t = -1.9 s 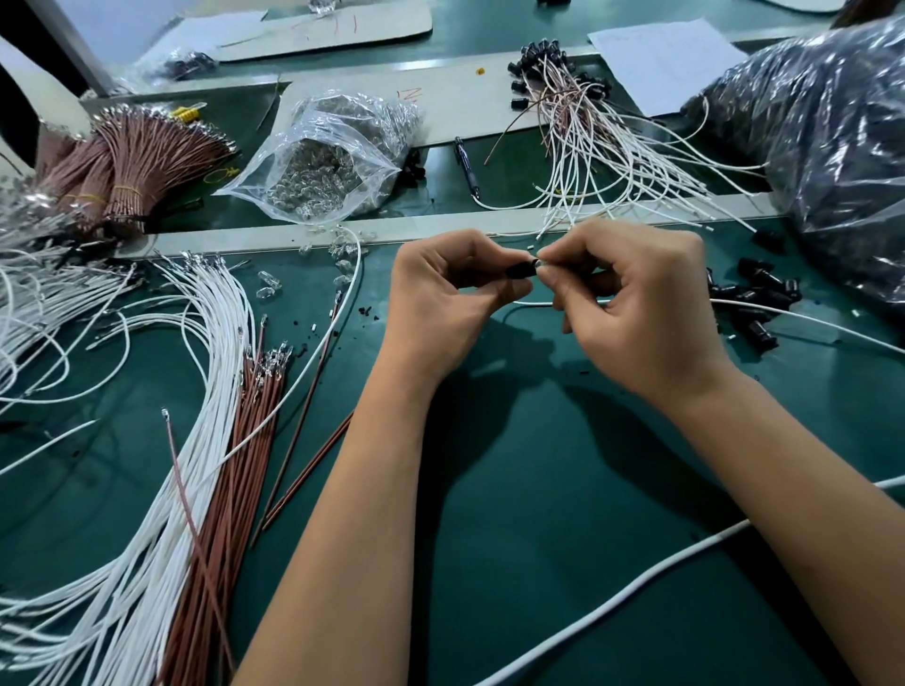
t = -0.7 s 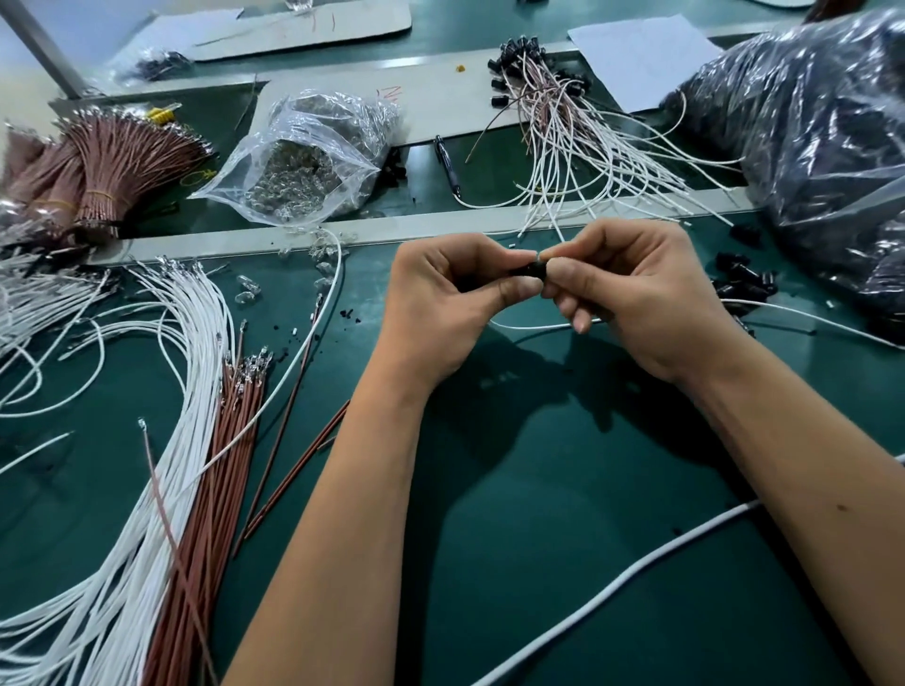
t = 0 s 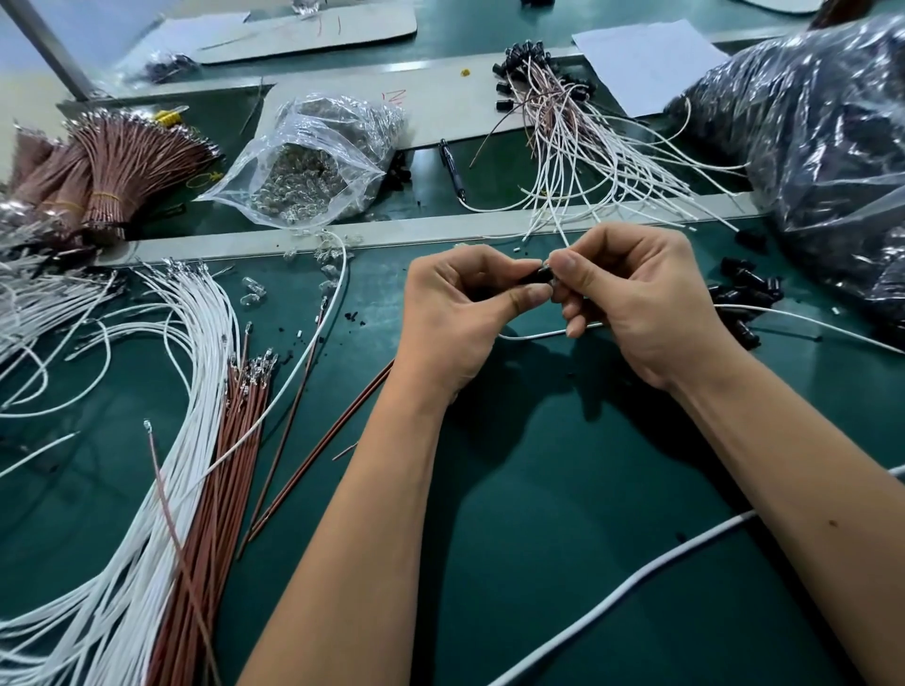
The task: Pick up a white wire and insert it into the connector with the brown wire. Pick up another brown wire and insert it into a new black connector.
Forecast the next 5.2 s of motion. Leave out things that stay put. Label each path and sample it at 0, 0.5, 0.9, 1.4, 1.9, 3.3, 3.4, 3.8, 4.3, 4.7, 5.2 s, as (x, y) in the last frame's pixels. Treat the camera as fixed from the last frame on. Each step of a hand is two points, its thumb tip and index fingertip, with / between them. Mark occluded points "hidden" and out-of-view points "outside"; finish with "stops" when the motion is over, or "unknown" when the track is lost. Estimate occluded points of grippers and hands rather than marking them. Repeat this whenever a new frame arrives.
black connector with white and brown wires attached: (537, 277) (541, 169) outside outside (569, 29) hidden hidden hidden hidden hidden hidden
brown wire: (332, 431) (332, 431) (332, 431) (332, 431) (332, 431) (332, 434) (342, 420) (507, 224) (654, 188) (694, 227) (709, 220)
left hand: (541, 301)/(532, 284) (554, 201)/(522, 205) (519, 32)/(497, 57) (558, 144)/(575, 170) (707, 254)/(701, 249) (268, 298)/(309, 295) (292, 275)/(328, 289) (467, 261)/(473, 301) (538, 271)/(545, 302) (505, 296)/(509, 250) (532, 310)/(504, 256)
right hand: (551, 255)/(559, 272) (542, 231)/(525, 256) (588, 104)/(568, 153) outside/(565, 31) (728, 172)/(727, 181) (374, 384)/(361, 385) (388, 365)/(360, 368) (515, 221)/(509, 220) (553, 269)/(553, 267) (603, 237)/(609, 239) (584, 255)/(602, 245)

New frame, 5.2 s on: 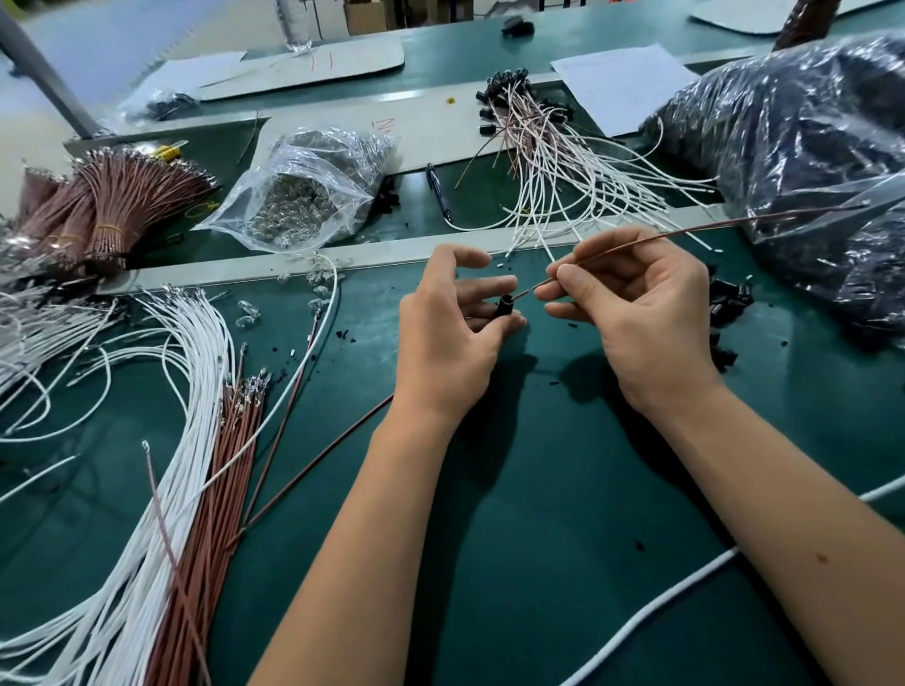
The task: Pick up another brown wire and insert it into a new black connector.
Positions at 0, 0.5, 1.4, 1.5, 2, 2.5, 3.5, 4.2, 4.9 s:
small black connector: (503, 306) (513, 301) (525, 307) (522, 308) (497, 268) (473, 266) (506, 274) (510, 290) (502, 278)
brown wire: (679, 232) (685, 244) (654, 252) (613, 253) (463, 243) (501, 344) (530, 367) (539, 376) (533, 380)
left hand: (515, 323)/(485, 272) (517, 322)/(513, 298) (536, 323)/(522, 298) (534, 323)/(523, 297) (508, 284)/(504, 258) (485, 287)/(481, 259) (513, 302)/(507, 277) (482, 264)/(509, 280) (497, 292)/(500, 272)
right hand: (559, 269)/(576, 259) (558, 270)/(575, 268) (527, 293)/(539, 296) (521, 298)/(529, 298) (512, 305)/(520, 328) (500, 315)/(504, 336) (511, 314)/(517, 328) (511, 316)/(520, 334) (504, 316)/(515, 330)

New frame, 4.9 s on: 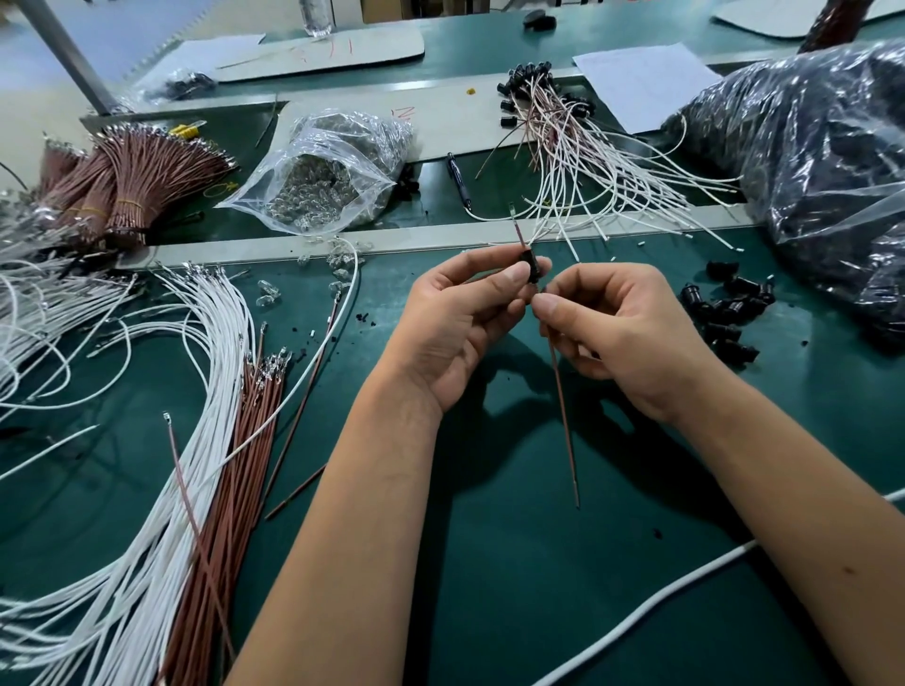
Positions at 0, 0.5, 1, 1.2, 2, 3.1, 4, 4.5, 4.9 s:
small black connector: (530, 265) (524, 258) (534, 258) (535, 258) (542, 260) (555, 268) (517, 256) (520, 267) (515, 266)
brown wire: (556, 368) (549, 370) (543, 369) (540, 369) (547, 382) (550, 383) (556, 397) (581, 404) (588, 400)
left hand: (525, 278)/(527, 259) (522, 273)/(515, 251) (540, 288)/(536, 249) (541, 290)/(535, 257) (552, 295)/(534, 260) (565, 305)/(552, 266) (535, 286)/(512, 256) (542, 287)/(517, 270) (531, 282)/(515, 274)
right hand: (530, 303)/(541, 317) (523, 319)/(526, 318) (527, 317)/(530, 327) (525, 323)/(530, 325) (522, 327)/(546, 334) (537, 280)/(544, 300) (526, 300)/(528, 316) (529, 307)/(534, 327) (536, 297)/(533, 313)

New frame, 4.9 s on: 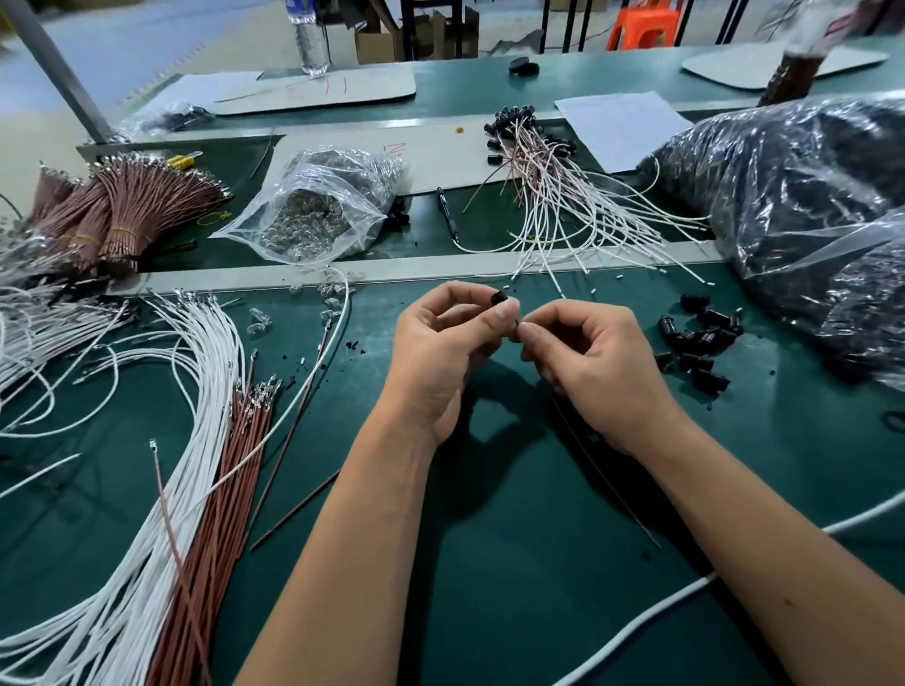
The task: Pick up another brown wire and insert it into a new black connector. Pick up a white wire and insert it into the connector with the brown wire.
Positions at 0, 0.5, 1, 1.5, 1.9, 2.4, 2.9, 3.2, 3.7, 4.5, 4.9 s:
small black connector: (499, 298) (511, 306) (502, 303) (502, 311) (516, 306) (524, 308) (523, 309) hidden hidden hidden (513, 293)
brown wire: (570, 427) (576, 442) (592, 442) (592, 443) (567, 430) (556, 420) (561, 423) (443, 419) (355, 407) (449, 447) (459, 446)
white wire: (300, 397) (300, 397) (300, 397) (300, 397) (300, 397) (300, 397) (300, 397) (300, 397) (256, 451) (509, 256) (560, 277)
left hand: (515, 314)/(500, 306) (527, 323)/(512, 317) (520, 319)/(512, 303) (523, 328)/(511, 317) (532, 335)/(524, 304) (541, 338)/(527, 303) (536, 337)/(524, 309) (409, 253)/(410, 249) (225, 281)/(227, 287) (491, 295)/(488, 294) (516, 309)/(513, 304)
right hand: (520, 328)/(517, 343) (521, 336)/(526, 352) (523, 331)/(524, 349) (524, 329)/(520, 346) (518, 329)/(517, 331) (529, 322)/(521, 314) (534, 333)/(520, 339) (475, 334)/(478, 354) (334, 313)/(333, 319) (507, 299)/(519, 348) (554, 314)/(546, 328)

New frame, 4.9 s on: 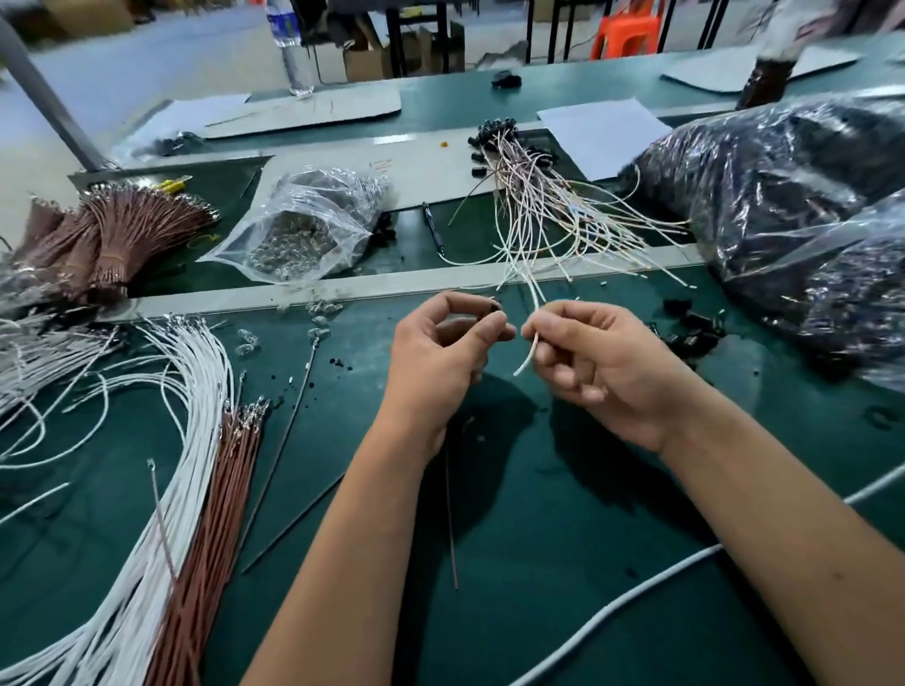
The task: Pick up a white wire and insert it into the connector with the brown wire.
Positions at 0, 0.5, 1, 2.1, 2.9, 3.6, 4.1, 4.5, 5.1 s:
small black connector: (495, 306) (511, 315) (486, 307) (485, 314) (494, 319) (494, 321) (504, 329) (499, 326) (494, 329)
brown wire: (447, 460) (453, 462) (463, 451) (482, 454) (457, 454) (453, 451) (444, 467) (442, 466) (462, 468)
white wire: (534, 290) (577, 267) (585, 267) (583, 267) (604, 266) (585, 271) (580, 275) (579, 274) (586, 270)
left hand: (499, 321)/(495, 316) (519, 327)/(515, 319) (498, 319)/(487, 311) (503, 320)/(490, 313) (516, 336)/(497, 323) (511, 336)/(499, 316) (515, 342)/(509, 329) (512, 335)/(508, 325) (512, 342)/(495, 338)
right hand: (533, 325)/(527, 340) (563, 301)/(561, 313) (566, 296)/(566, 307) (544, 308)/(547, 314) (573, 293)/(572, 305) (561, 303)/(557, 317) (555, 307)/(550, 322) (552, 310)/(550, 322) (543, 317)/(548, 323)

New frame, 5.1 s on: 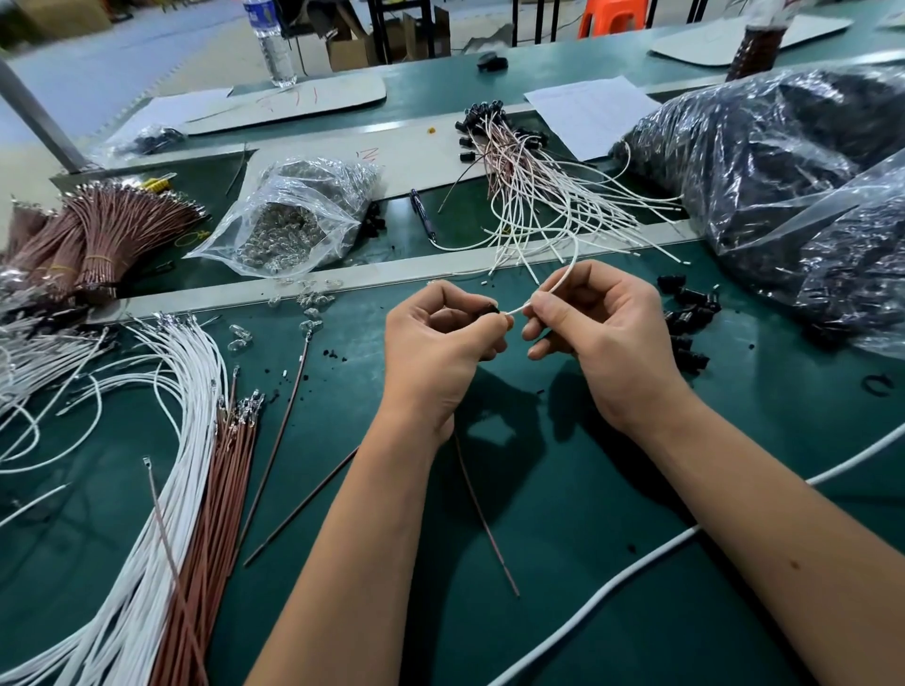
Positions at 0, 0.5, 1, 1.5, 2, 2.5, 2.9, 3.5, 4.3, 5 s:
small black connector: (486, 313) (495, 317) (496, 318) (500, 325) (505, 322) (508, 315) (516, 319) (514, 310) (565, 282) (605, 262)
brown wire: (460, 453) (436, 446) (433, 450) (423, 498) (423, 497) (424, 496) hidden hidden (529, 423) (549, 375)
white wire: (575, 246) (585, 247) (576, 245) (570, 252) (569, 251) (579, 249) (582, 255) (576, 266) (539, 314) (561, 346)
left hand: (505, 325)/(488, 321) (510, 335)/(490, 314) (511, 337)/(487, 321) (514, 343)/(492, 326) (518, 339)/(499, 323) (510, 334)/(499, 316) (517, 336)/(502, 299) (515, 333)/(484, 304) (497, 346)/(492, 356) (467, 468)/(478, 462)
right hand: (535, 298)/(540, 304) (544, 294)/(550, 297) (535, 301)/(542, 302) (537, 310)/(546, 309) (528, 306)/(539, 308) (531, 302)/(544, 306) (526, 304)/(547, 315) (529, 304)/(546, 313) (567, 273)/(573, 270) (603, 256)/(588, 245)

